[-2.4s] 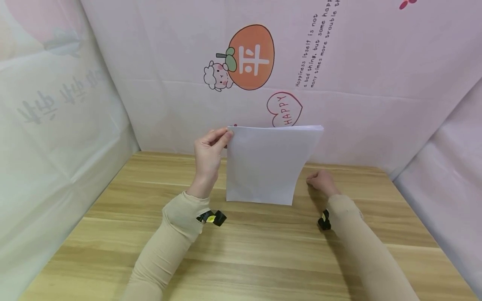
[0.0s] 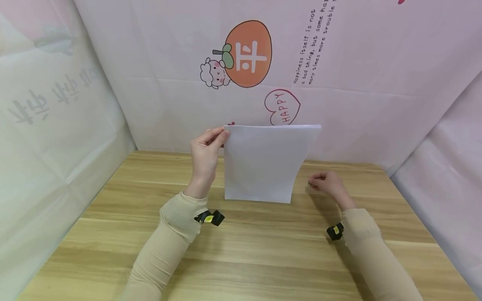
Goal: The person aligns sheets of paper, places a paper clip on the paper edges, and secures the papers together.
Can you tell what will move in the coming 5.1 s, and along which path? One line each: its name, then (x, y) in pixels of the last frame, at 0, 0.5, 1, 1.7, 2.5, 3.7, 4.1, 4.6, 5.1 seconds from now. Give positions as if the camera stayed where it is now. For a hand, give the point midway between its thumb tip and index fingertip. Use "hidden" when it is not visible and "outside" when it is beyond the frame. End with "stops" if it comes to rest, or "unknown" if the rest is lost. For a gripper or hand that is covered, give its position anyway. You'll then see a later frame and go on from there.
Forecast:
green paper clip: (310, 185) (309, 184) (309, 184) (308, 182) (306, 180) (300, 171) (297, 168) (292, 162) (286, 156)
right hand: (314, 180) (314, 180) (314, 179) (313, 176) (311, 173) (305, 166) (302, 164) (297, 158) (291, 152)

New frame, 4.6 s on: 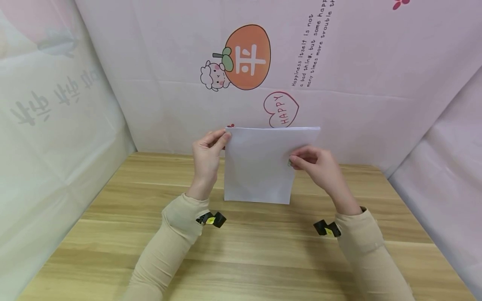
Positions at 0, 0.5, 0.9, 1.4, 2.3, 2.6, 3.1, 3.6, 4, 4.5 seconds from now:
green paper clip: (291, 163) (285, 157) (279, 153) (275, 146) (265, 137) (262, 131) (255, 125) (252, 122) (248, 121) (246, 123)
right hand: (295, 159) (289, 153) (286, 148) (280, 142) (271, 132) (267, 127) (261, 119) (257, 115) (253, 114) (251, 116)

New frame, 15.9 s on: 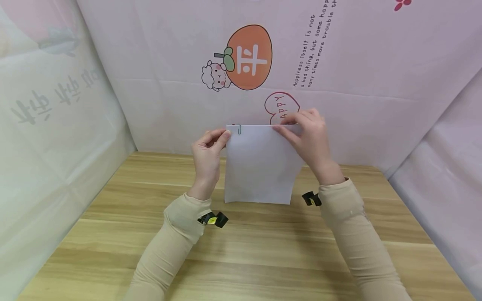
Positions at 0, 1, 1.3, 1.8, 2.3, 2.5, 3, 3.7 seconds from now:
right hand: (284, 126) (307, 126) (311, 126) (308, 138) (300, 148) (298, 153) (296, 164) (295, 168)

